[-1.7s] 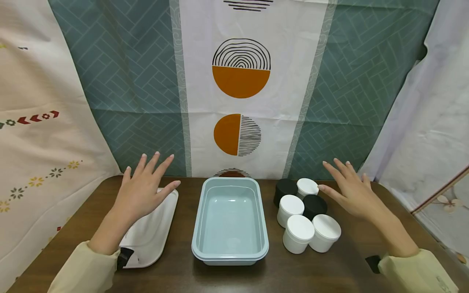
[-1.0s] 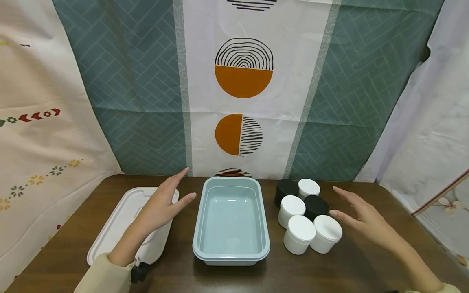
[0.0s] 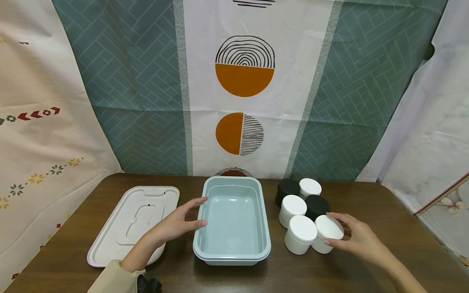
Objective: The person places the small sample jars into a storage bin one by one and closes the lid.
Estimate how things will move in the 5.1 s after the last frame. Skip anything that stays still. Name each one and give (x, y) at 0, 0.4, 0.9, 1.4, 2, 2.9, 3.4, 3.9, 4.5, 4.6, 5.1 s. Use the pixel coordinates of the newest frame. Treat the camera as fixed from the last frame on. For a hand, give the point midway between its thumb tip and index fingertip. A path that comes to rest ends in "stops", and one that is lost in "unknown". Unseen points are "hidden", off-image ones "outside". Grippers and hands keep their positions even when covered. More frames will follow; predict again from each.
white sample jar: (328, 234) (332, 234) (343, 218) (310, 202) (258, 213) (247, 235) stops
right hand: (324, 229) (331, 228) (344, 212) (311, 198) (256, 209) (243, 234) (252, 231) (280, 226) (298, 229) stops

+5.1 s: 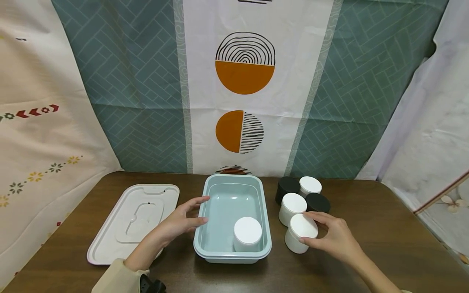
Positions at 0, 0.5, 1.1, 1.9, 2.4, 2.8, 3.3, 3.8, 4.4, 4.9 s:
white sample jar: (301, 233) (301, 226) (261, 210) (222, 218) (219, 228) (218, 231) stops
right hand: (300, 229) (301, 223) (263, 205) (220, 215) (215, 225) (214, 230) (218, 231) (254, 213) (311, 195) (325, 199)

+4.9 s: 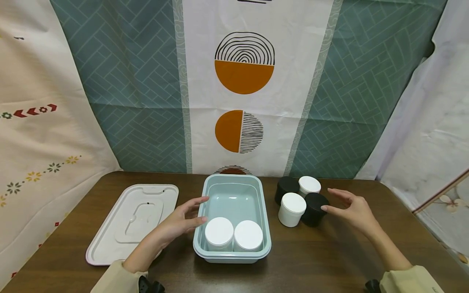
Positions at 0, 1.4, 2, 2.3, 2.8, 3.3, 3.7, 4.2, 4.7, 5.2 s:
black sample jar: (315, 209) (316, 208) (325, 195) (312, 192) (274, 187) (246, 194) (245, 202) (244, 207) stops
right hand: (324, 199) (318, 202) (328, 189) (316, 186) (277, 182) (249, 188) (244, 199) (244, 208) (251, 205) (280, 198)

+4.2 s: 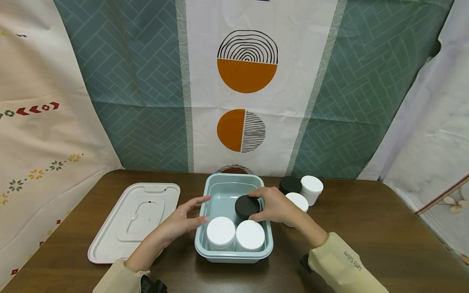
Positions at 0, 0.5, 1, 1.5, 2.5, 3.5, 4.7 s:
white sample jar: (297, 204) (297, 204) (297, 204) (297, 204) (296, 208) (258, 185) (222, 203)
right hand: (246, 207) (253, 205) (282, 198) (296, 201) (296, 202) (262, 179) (220, 201)

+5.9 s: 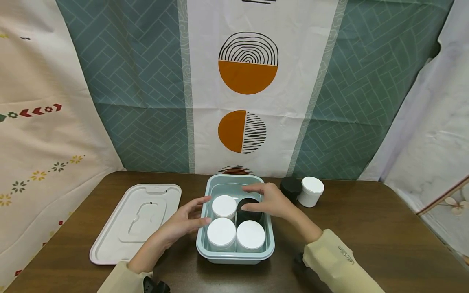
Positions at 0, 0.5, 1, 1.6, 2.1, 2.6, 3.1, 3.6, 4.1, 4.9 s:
white sample jar: (311, 192) (311, 192) (311, 192) (310, 192) (313, 190) (322, 174) (302, 169) (270, 172) (252, 177) (247, 187)
right hand: (240, 198) (283, 182) (312, 181) (313, 186) (316, 184) (327, 169) (307, 164) (275, 166) (255, 171) (246, 187)

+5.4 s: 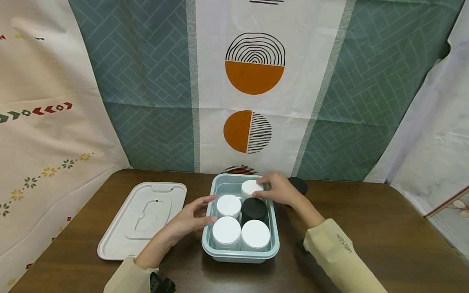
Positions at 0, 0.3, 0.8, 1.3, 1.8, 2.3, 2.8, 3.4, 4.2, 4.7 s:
black sample jar: (299, 186) (299, 186) (299, 186) (295, 191) (295, 187) (286, 174) (258, 168) (233, 173) (228, 187) (228, 190)
right hand: (253, 190) (264, 182) (292, 180) (292, 184) (292, 178) (282, 166) (258, 161) (234, 168) (227, 183) (231, 190)

